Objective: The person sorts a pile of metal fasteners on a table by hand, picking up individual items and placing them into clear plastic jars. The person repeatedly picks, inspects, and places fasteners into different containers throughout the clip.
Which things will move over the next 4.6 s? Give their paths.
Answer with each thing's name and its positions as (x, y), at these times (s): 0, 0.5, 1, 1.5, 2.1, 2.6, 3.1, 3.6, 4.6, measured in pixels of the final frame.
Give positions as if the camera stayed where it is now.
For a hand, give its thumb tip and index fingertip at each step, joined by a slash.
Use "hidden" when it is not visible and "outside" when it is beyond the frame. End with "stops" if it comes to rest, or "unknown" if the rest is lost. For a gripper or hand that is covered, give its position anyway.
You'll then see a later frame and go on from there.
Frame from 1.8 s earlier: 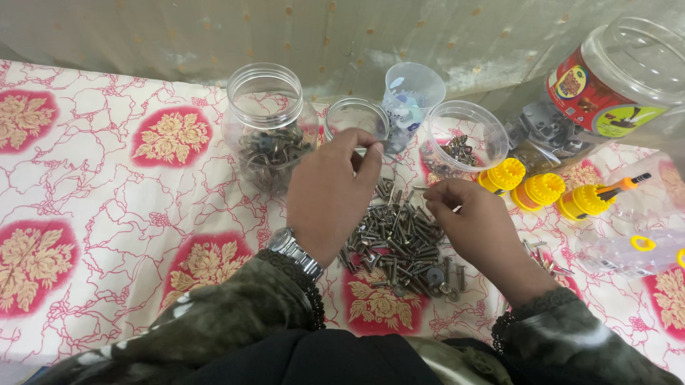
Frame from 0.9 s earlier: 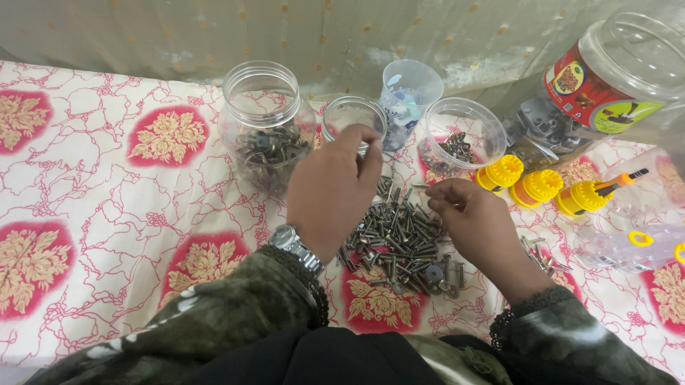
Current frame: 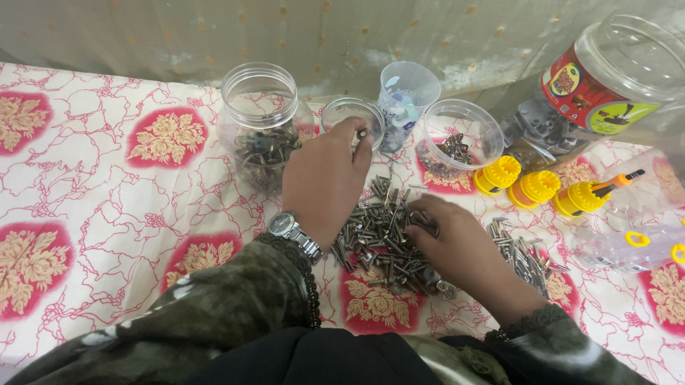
pile of metal screws and fasteners: (385, 235) (385, 232) (391, 235) (393, 226) (399, 216) stops
flat gray washer: (432, 272) (432, 272) (432, 272) (432, 272) (432, 272) (439, 259) (441, 224) hidden hidden
left hand: (369, 137)/(359, 125) (366, 140)/(353, 124) (364, 273)/(332, 187) (372, 242)/(364, 187) (367, 211)/(375, 183) (371, 231)/(380, 210) (420, 233)/(410, 216) (394, 160)/(384, 159) (413, 253)/(409, 248)
right hand: (413, 234)/(414, 211) (412, 238)/(409, 209) (421, 285)/(435, 214) (406, 247)/(412, 210) (438, 231)/(431, 209) (446, 261)/(439, 247) (445, 227)/(437, 227) (438, 233)/(429, 226) (420, 253)/(414, 242)

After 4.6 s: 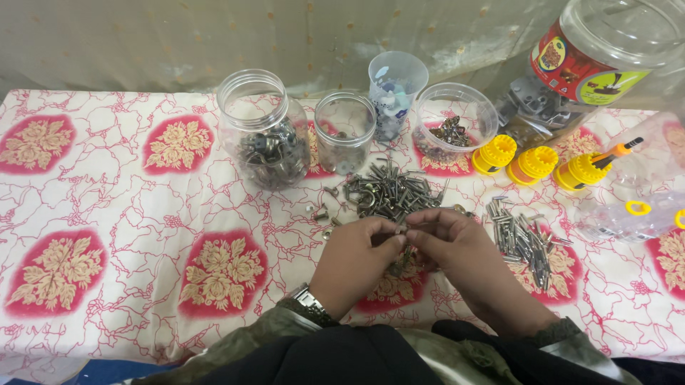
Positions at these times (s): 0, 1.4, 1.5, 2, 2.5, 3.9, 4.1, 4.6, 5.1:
pile of metal screws and fasteners: (392, 197) (392, 197) (392, 197) (392, 197) (392, 197) (407, 206) (408, 205) (392, 206) (392, 206)
small brass washer: hidden (430, 208) (412, 218) hidden hidden hidden hidden hidden hidden
left hand: (403, 237)/(401, 232) (410, 205)/(405, 200) (417, 227)/(412, 222) (361, 136)/(362, 132) (354, 130)/(355, 122) (397, 220)/(391, 207) (395, 222)/(390, 212) (390, 222)/(388, 208) (412, 189)/(405, 184)
right hand: (414, 237)/(409, 227) (439, 211)/(434, 205) (423, 224)/(416, 217) (432, 222)/(424, 214) (440, 212)/(430, 196) (437, 191)/(433, 182) (425, 191)/(414, 180) (423, 200)/(427, 192) (421, 190)/(417, 188)

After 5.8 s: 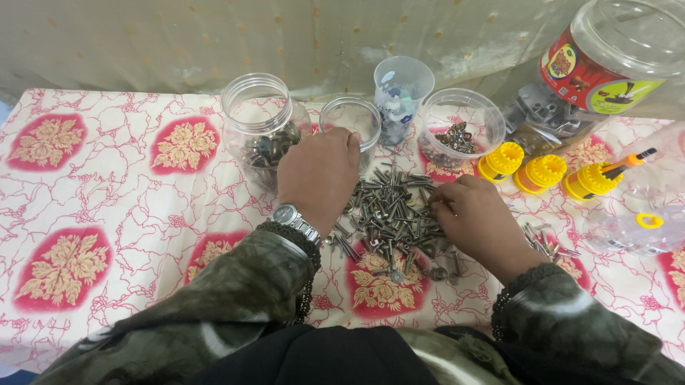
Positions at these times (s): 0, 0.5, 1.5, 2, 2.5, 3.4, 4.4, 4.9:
left hand: (357, 136)/(344, 150) (367, 144)/(358, 157) (404, 210)/(398, 209) (364, 140)/(356, 140) (386, 173)/(377, 170) (358, 133)/(347, 136) (378, 201)/(371, 197) (377, 170)/(372, 168)
right hand: (436, 205)/(434, 200) (415, 205)/(415, 193) (422, 226)/(411, 209) (441, 215)/(437, 206) (440, 209)/(435, 192) (412, 207)/(407, 196) (419, 202)/(417, 198) (415, 212)/(409, 206)

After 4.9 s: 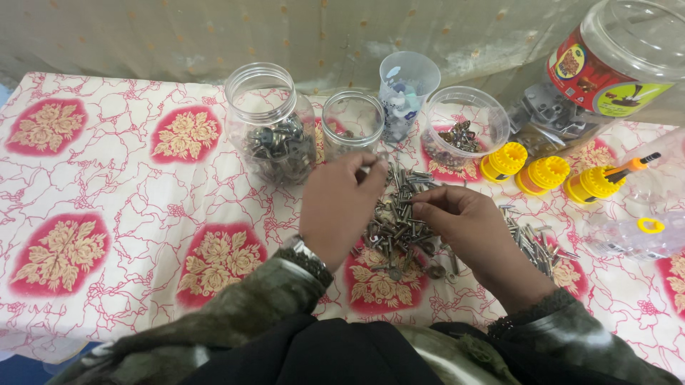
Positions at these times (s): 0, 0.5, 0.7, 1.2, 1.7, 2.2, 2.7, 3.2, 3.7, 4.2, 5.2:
pile of metal screws and fasteners: (396, 217) (396, 217) (396, 217) (396, 217) (396, 217) (396, 217) (396, 217) (396, 217) (396, 217) (396, 217) (386, 199)
left hand: (383, 165)/(377, 163) (364, 128)/(352, 135) (365, 130)/(351, 138) (368, 156)/(357, 162) (382, 192)/(372, 191) (397, 192)/(391, 192) (356, 129)/(346, 138) (351, 126)/(345, 136) (393, 183)/(380, 185) (367, 129)/(357, 131) (368, 136)/(356, 142)
right hand: (417, 209)/(411, 203) (398, 224)/(397, 212) (402, 217)/(402, 207) (393, 214)/(390, 202) (409, 208)/(415, 208) (414, 207)/(404, 198) (397, 226)/(388, 214) (407, 223)/(405, 213) (417, 202)/(409, 201) (425, 215)/(419, 213) (397, 239)/(390, 221)

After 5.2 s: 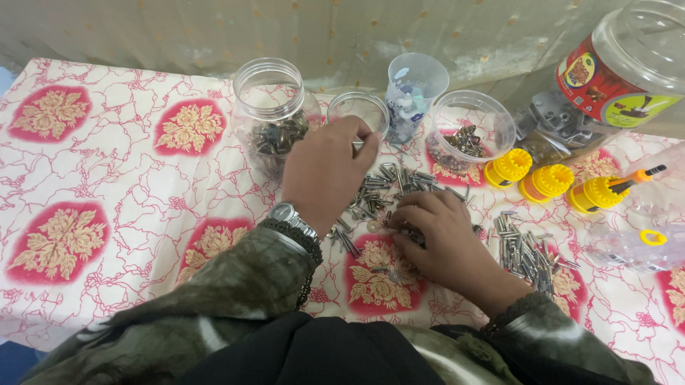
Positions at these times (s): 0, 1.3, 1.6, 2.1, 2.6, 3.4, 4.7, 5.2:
pile of metal screws and fasteners: (394, 203) (413, 223) stops
small dark washer: hidden (409, 170) (384, 102) hidden hidden hidden hidden hidden
left hand: (377, 139)/(364, 144) (376, 194)/(368, 195) (376, 195)/(373, 194) (380, 188)/(378, 186) (381, 234)/(386, 216) (377, 230)/(380, 220) (361, 208)/(370, 184) (356, 209)/(360, 186)
right hand: (401, 242)/(396, 224) (415, 175)/(422, 172) (399, 106)/(400, 94) (391, 199)/(383, 184) (394, 126)/(391, 112) (394, 121)/(388, 107) (409, 181)/(401, 169) (470, 134)/(472, 128)

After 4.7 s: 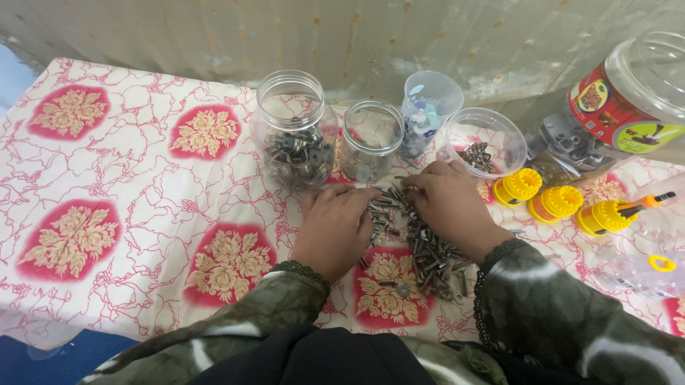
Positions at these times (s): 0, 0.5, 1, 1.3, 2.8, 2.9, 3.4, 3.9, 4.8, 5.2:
pile of metal screws and fasteners: (424, 237) (424, 237) (424, 237) (424, 237) (424, 237) (424, 237) (424, 237) (390, 236) (391, 247) (397, 254)
left hand: (366, 219)/(375, 195) (360, 220)/(365, 197) (371, 237)/(371, 193) (354, 218)/(358, 186) (362, 204)/(361, 197) (365, 201)/(366, 193) (269, 96)/(268, 89) (349, 179)/(345, 172) (359, 237)/(353, 196) (368, 231)/(370, 220)
right hand: (413, 194)/(405, 182) (475, 152)/(477, 146) (406, 198)/(401, 191) (404, 201)/(404, 196) (399, 147)/(394, 141) (393, 178)/(387, 169) (435, 214)/(425, 204) (391, 229)/(384, 204) (388, 226)/(386, 221) (392, 228)/(388, 219)

